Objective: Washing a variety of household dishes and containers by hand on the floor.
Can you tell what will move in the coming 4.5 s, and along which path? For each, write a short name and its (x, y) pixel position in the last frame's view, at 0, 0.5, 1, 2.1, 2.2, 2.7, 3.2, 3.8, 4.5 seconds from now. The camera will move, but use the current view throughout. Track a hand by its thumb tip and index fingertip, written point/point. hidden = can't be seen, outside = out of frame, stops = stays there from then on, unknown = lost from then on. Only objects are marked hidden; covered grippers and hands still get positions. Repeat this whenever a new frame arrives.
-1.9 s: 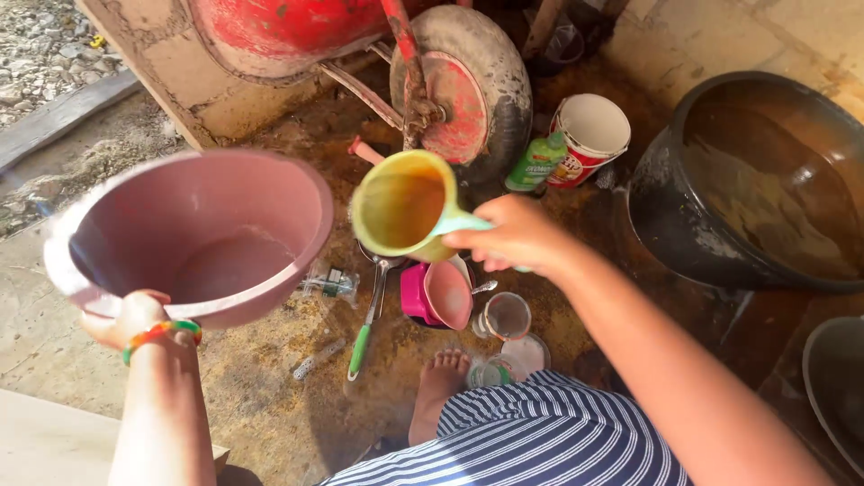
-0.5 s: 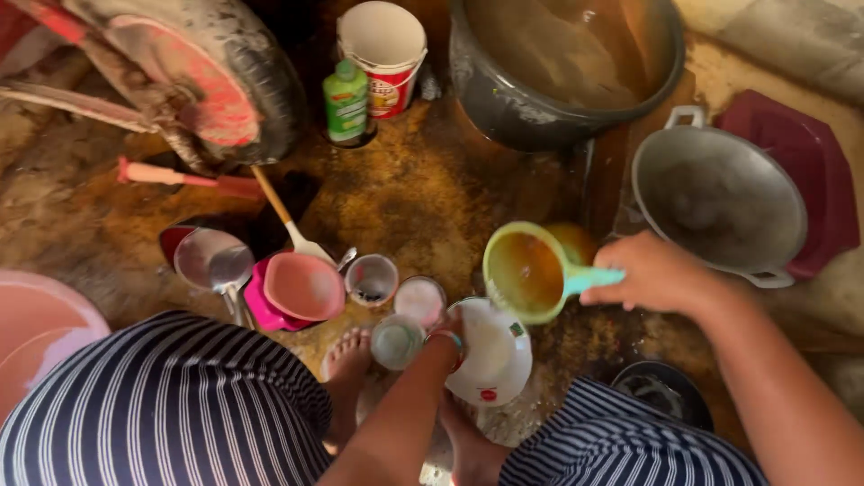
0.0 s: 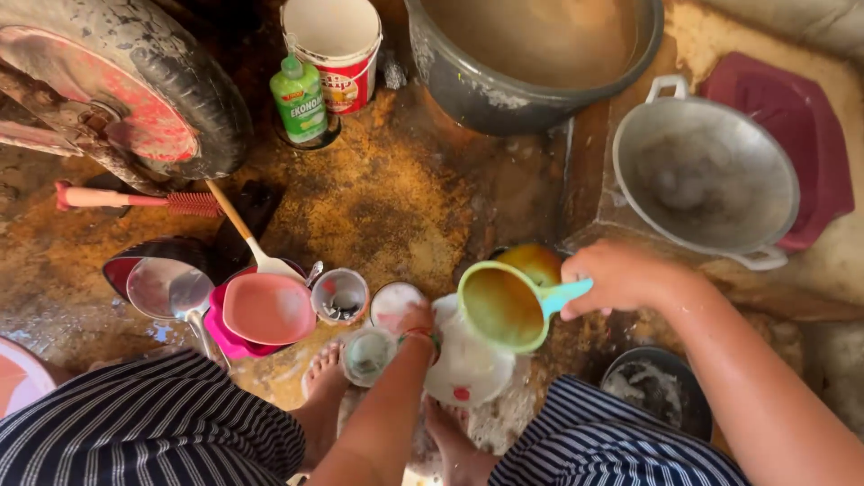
yellow-green water dipper with turquoise handle: (512, 300) (518, 227) (540, 106) (574, 11) (582, 14) (470, 153) (477, 138) (473, 76) (373, 85)
stack of white plates with a green plate: (467, 351) (469, 286) (472, 182) (376, 136) (377, 141) (375, 161) (399, 152) (377, 128) (221, 175)
left hand: (433, 312)/(424, 305) (460, 286)/(464, 271) (437, 189)/(451, 175) (381, 197)/(424, 184) (382, 198)/(425, 185) (394, 215)/(411, 194) (385, 201)/(412, 176) (377, 162)/(406, 147) (263, 180)/(297, 161)
right hand: (565, 319)/(580, 304) (564, 277)/(586, 255) (562, 192)/(590, 177) (605, 48)/(601, 61) (618, 55)/(617, 67) (522, 181)/(531, 183) (492, 182)/(508, 169) (496, 154)/(513, 127) (443, 127)/(450, 124)

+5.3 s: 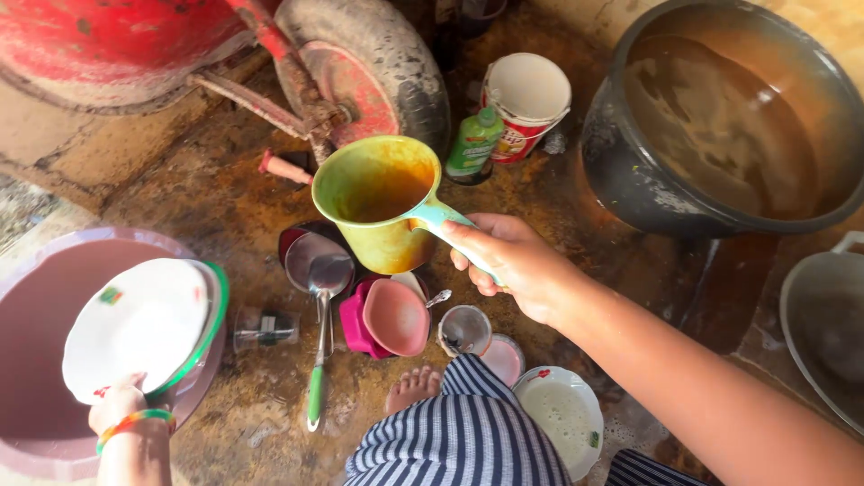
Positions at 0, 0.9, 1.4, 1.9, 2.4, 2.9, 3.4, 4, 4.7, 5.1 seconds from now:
yellow-green water dipper with turquoise handle: (382, 200) (406, 187) (622, 115) (742, 136) (785, 165) (753, 160) (736, 173) (682, 250) (701, 208) (681, 138)
stack of white plates with a green plate: (143, 329) (170, 333) (144, 317) stops
stack of white plates with red and green motifs: (559, 418) (559, 418) (559, 418) (534, 449) (546, 413) (561, 348) (518, 230) (538, 242) (571, 198) (553, 240)
round blue plastic bowl: hidden hidden hidden hidden (558, 445) (565, 378) (521, 251) stops
left hand: (198, 357)/(174, 353) (202, 298)/(145, 291) (546, 341)/(549, 338) (525, 393)/(529, 383) (529, 378)/(534, 366) (545, 321)/(550, 319) (535, 243)/(577, 221) (538, 250)/(555, 239) (534, 209)/(541, 203) (541, 220)/(556, 210)
right hand: (449, 226)/(445, 246) (487, 236)/(485, 246) (713, 179)/(706, 188) (765, 181)/(760, 184) (736, 200)/(771, 194) (793, 202)/(779, 217) (825, 257)/(820, 254) (706, 299)/(719, 297) (709, 273)/(732, 260) (716, 231)/(741, 208)

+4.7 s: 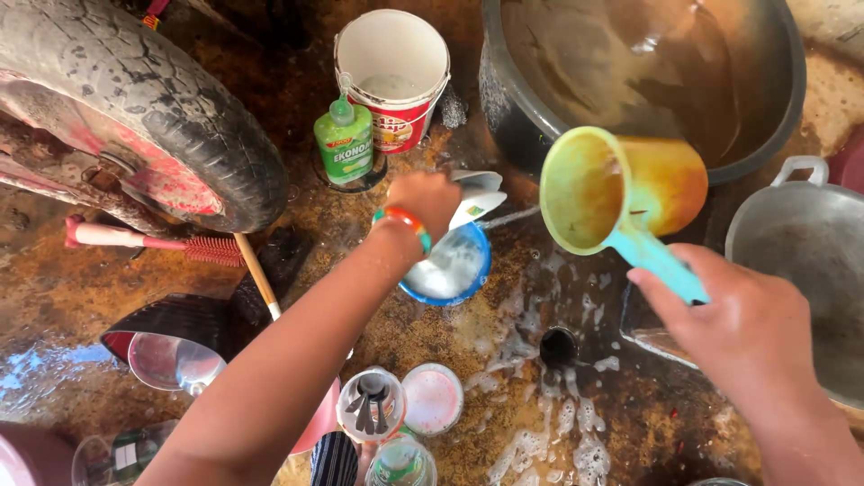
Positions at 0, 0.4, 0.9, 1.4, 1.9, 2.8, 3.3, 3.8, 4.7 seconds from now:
yellow-green water dipper with turquoise handle: (618, 190) (571, 111) (693, 107) (649, 79) (486, 75) (229, 289) (309, 283) (307, 333) (360, 328)
stack of white plates with red and green motifs: (466, 200) (456, 254) (382, 210) (240, 248) (41, 354) outside outside stops
pink bowl nested in a magenta container: (317, 416) (317, 416) (317, 416) (317, 416) (317, 416) (317, 416) (317, 416) (317, 416) (254, 379)
left hand: (433, 215)/(441, 203) (445, 224)/(462, 205) (363, 194)/(375, 180) (208, 234)/(210, 225) (18, 375)/(10, 388) (368, 424)/(367, 402) (91, 482)/(71, 443) (272, 431)/(286, 412) (264, 394)/(276, 351)
right hand: (640, 277)/(665, 253) (637, 236)/(663, 198) (690, 140)/(716, 130) (698, 122)/(691, 145) (665, 161)/(616, 170) (447, 392)/(423, 362) (499, 366)/(474, 332) (481, 399)/(464, 363) (451, 414)/(464, 359)

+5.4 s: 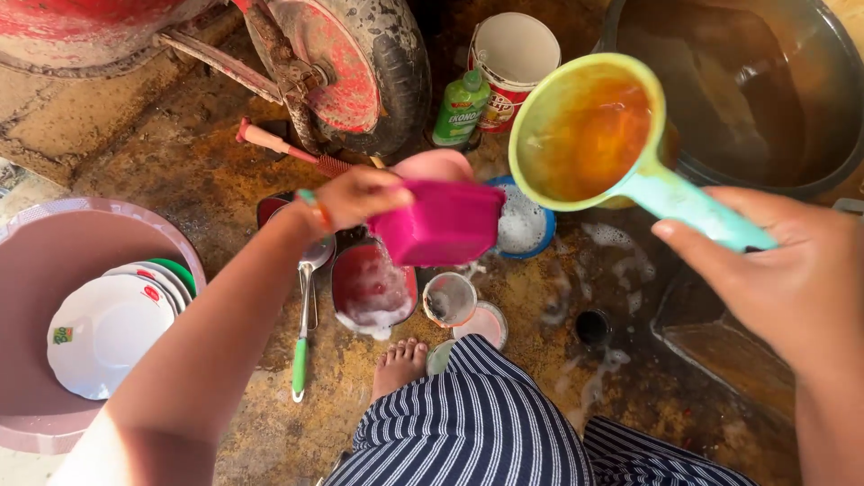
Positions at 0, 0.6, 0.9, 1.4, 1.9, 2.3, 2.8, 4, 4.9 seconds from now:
yellow-green water dipper with turquoise handle: (594, 134) (568, 158) (575, 153) (595, 91) (586, 94) (586, 104) (570, 126) (727, 63) (686, 129)
pink bowl nested in a magenta container: (435, 212) (443, 218) (444, 225) (437, 199) (430, 219) (423, 240) (432, 269) (118, 266) (77, 347)
left hand: (403, 196)/(410, 203) (440, 254)/(445, 234) (443, 254)/(438, 237) (460, 159)/(453, 164) (431, 233)/(423, 218) (410, 303)/(417, 299) (403, 315)/(401, 304) (104, 305)/(100, 318) (216, 280)/(197, 249)
right hand: (670, 223)/(686, 190) (656, 246)/(670, 207) (635, 261)/(653, 216) (655, 237)/(695, 187) (645, 224)/(686, 176) (642, 225)/(685, 178) (631, 243)/(661, 192) (722, 154)/(743, 155) (711, 142)/(716, 167)

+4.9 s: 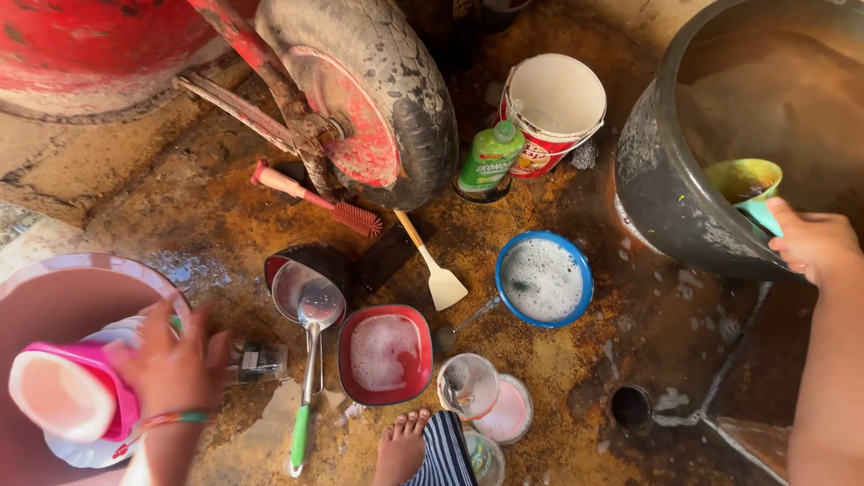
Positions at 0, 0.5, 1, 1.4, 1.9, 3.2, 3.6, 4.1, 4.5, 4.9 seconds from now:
yellow-green water dipper with turquoise handle: (740, 185) (833, 115) (721, 274) (590, 352) (686, 343) (614, 227) (499, 238) (462, 278) (426, 317) (411, 318)
round blue plastic bowl: (544, 278) (544, 278) (533, 283) (510, 277) (527, 310) (435, 268) (299, 294) (124, 379) stops
square black bowl with red interior: (385, 354) (385, 354) (385, 354) (385, 354) (385, 354) (385, 354) (385, 354) (385, 354) (394, 344) (372, 374)
left hand: (227, 339)/(209, 307) (495, 316)/(514, 297) (520, 327)/(517, 317) (525, 320)/(531, 302) (541, 304)/(537, 297) (429, 220)/(428, 218) (225, 309)/(259, 308) (238, 378)/(225, 343) (400, 371)/(401, 368) (368, 347)/(386, 325)
right hand: (769, 203)/(774, 229) outside outside (720, 469)/(710, 433) (792, 481)/(800, 459) (799, 310)/(764, 312) (675, 285)/(650, 302) (624, 328)/(596, 320) (559, 389)/(554, 352) (479, 414)/(489, 358)

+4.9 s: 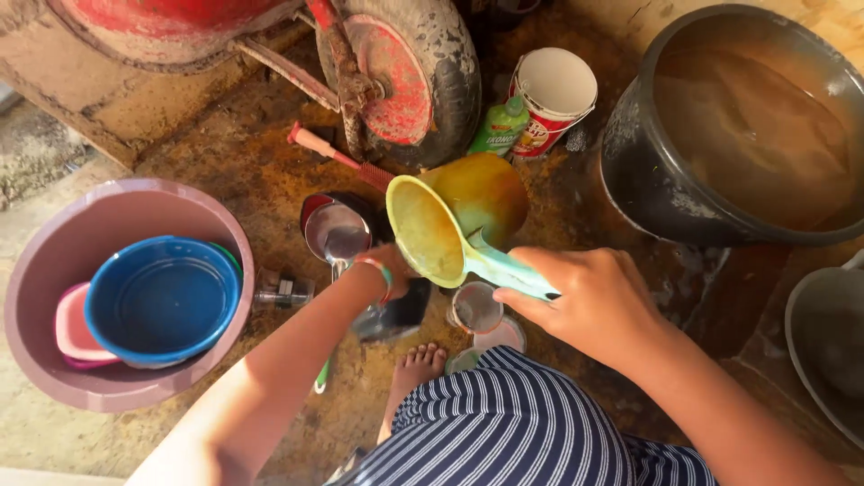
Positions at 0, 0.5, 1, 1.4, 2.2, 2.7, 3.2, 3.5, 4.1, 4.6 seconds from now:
yellow-green water dipper with turquoise handle: (452, 219) (534, 171) (520, 151) (526, 167) (575, 93) (820, 130) (751, 177) (803, 115) (578, 137) (464, 149)
square black bowl with red interior: (391, 304) (420, 227) (414, 225) (412, 229) (450, 174) (533, 216) (570, 200) (568, 208) (497, 220) (279, 216)
left hand: (382, 292)/(397, 277) (437, 212)/(416, 192) (417, 184)/(412, 177) (398, 170)/(385, 184) (451, 208)/(476, 186) (535, 173)/(518, 186) (526, 252)/(541, 253) (538, 257)/(549, 246) (487, 205)/(493, 196) (227, 231)/(259, 217)
right hand: (503, 296)/(513, 253) (565, 243)/(584, 211) (589, 228)/(599, 204) (574, 254)/(598, 215) (606, 255)/(644, 211) (782, 214)/(815, 206) (785, 198)/(773, 219) (805, 181)/(784, 199) (619, 200)/(622, 217) (542, 201)/(544, 219)

